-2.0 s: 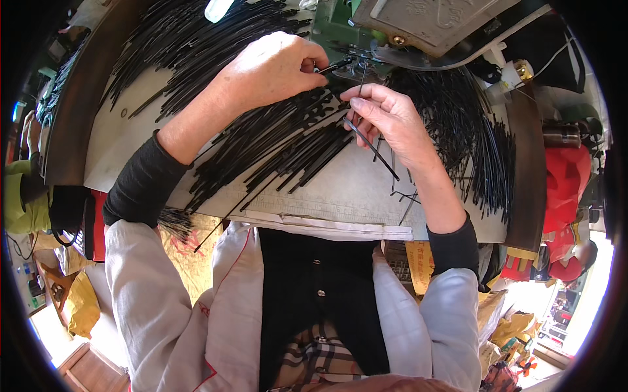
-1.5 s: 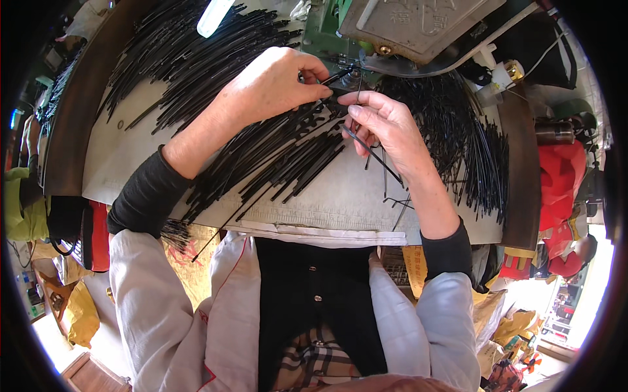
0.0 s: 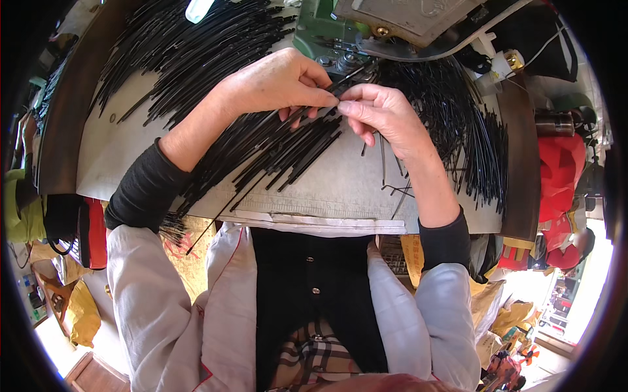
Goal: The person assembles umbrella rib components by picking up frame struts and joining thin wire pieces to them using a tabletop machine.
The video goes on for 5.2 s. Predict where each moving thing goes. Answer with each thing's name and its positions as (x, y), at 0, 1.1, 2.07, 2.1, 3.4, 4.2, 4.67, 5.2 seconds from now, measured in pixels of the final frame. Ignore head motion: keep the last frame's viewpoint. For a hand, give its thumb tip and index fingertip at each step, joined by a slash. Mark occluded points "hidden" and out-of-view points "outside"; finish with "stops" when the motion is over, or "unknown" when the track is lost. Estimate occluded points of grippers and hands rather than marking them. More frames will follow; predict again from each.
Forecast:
short black strut with attached wire: (345, 80) (373, 55) hidden hidden (354, 134) (357, 130) (349, 131) (369, 131)
long black hinged umbrella rib: (299, 111) (330, 52) hidden hidden (349, 97) (356, 88) (352, 91) (359, 107)
left hand: (334, 100)/(326, 98) (331, 48)/(329, 54) (338, 98)/(330, 101) (329, 99)/(323, 101) (332, 63)/(339, 59) (347, 56)/(351, 51) (347, 58)/(350, 53) (349, 53)/(344, 58)
right hand: (343, 107)/(336, 107) (401, 65)/(388, 59) (350, 111)/(352, 97) (346, 111)/(348, 99) (348, 107)/(340, 94) (356, 96)/(347, 84) (351, 96)/(344, 85) (361, 86)/(354, 86)

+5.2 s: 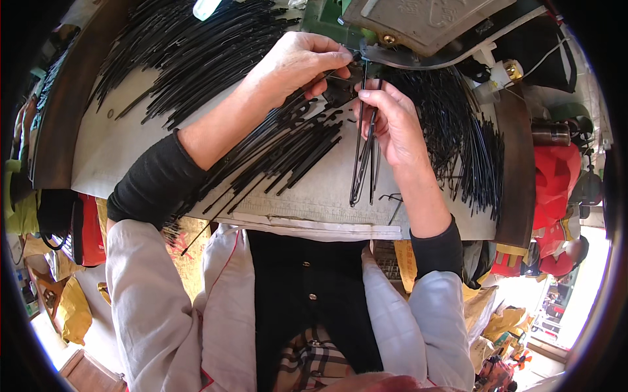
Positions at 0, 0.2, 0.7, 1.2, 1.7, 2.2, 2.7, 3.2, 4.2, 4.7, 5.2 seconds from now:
short black strut with attached wire: (370, 137) (371, 138) (369, 132) (371, 135) (364, 134) (362, 136) (368, 136) (389, 131) hidden hidden hidden
long black hinged umbrella rib: (361, 113) (350, 120) (348, 117) (350, 117) (344, 118) (343, 119) (348, 121) (371, 100) hidden hidden hidden
left hand: (354, 59)/(348, 63) (356, 63)/(351, 71) (354, 62)/(348, 73) (356, 61)/(351, 74) (353, 61)/(349, 71) (351, 63)/(349, 75) (352, 64)/(349, 78) (358, 80)/(350, 87) (344, 146)/(335, 128) (321, 135)/(311, 124) (329, 102)/(326, 94)
right hand: (364, 92)/(357, 92) (360, 90)/(353, 89) (359, 83)/(352, 83) (361, 82)/(353, 83) (356, 82)/(349, 82) (354, 83)/(348, 84) (359, 82)/(349, 88) (376, 107)/(357, 111) (418, 126)/(417, 107) (396, 116)/(391, 110) (379, 120)/(377, 111)

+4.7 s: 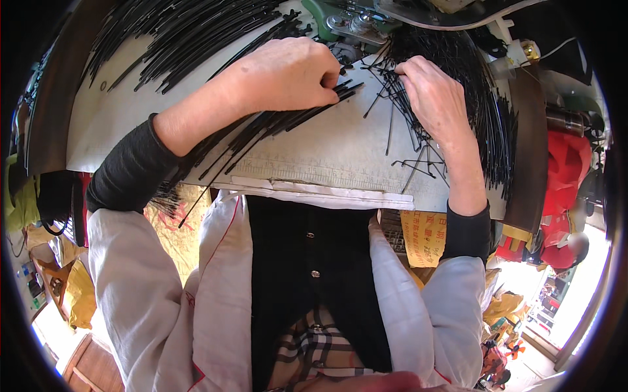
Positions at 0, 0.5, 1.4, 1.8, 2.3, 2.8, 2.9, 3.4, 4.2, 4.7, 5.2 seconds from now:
short black strut: hidden (344, 56) hidden hidden (341, 40) (344, 34) (345, 33) (351, 20) (362, 62) (405, 70) (406, 75)
thin hooked wire: hidden (381, 70) hidden hidden (372, 56) (365, 52) (365, 50) (375, 34) (389, 46) (380, 46) (371, 45)
left hand: (329, 93)/(318, 82) (338, 58)/(334, 51) (352, 50)/(352, 49) (354, 58)/(356, 61) (346, 34)/(346, 51) (344, 28)/(344, 47) (345, 28)/(345, 46) (356, 14)/(357, 28) (379, 43)/(376, 59) (264, 31)/(260, 25) (267, 45)/(257, 42)
right hand: (411, 78)/(405, 72) (393, 80)/(390, 71) (415, 76)/(414, 70) (396, 48)/(395, 43) (381, 61)/(382, 57) (370, 62)/(366, 64) (371, 60)/(366, 62) (379, 45)/(374, 47) (415, 37)/(402, 32) stops

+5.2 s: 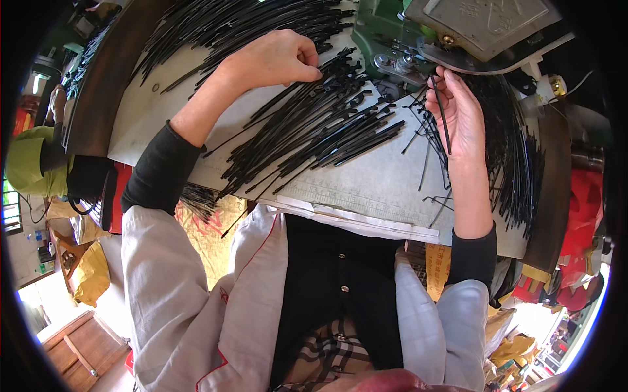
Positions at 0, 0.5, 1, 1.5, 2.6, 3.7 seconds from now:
short black strut: (442, 116) (418, 146) (423, 139) (422, 138) (400, 82) (425, 59)
long black hinged umbrella rib: (275, 109) (359, 71) (374, 68) (375, 71) (346, 106) (388, 51)
left hand: (317, 76)/(308, 71) (353, 84)/(347, 69) (366, 82)/(361, 67) (368, 83)/(364, 71) (380, 98)/(372, 100) (390, 47)/(392, 46)
right hand: (451, 74)/(437, 71) (400, 96)/(388, 93) (408, 90)/(396, 87) (407, 90)/(395, 87) (401, 101)/(390, 99) (454, 74)/(445, 69)

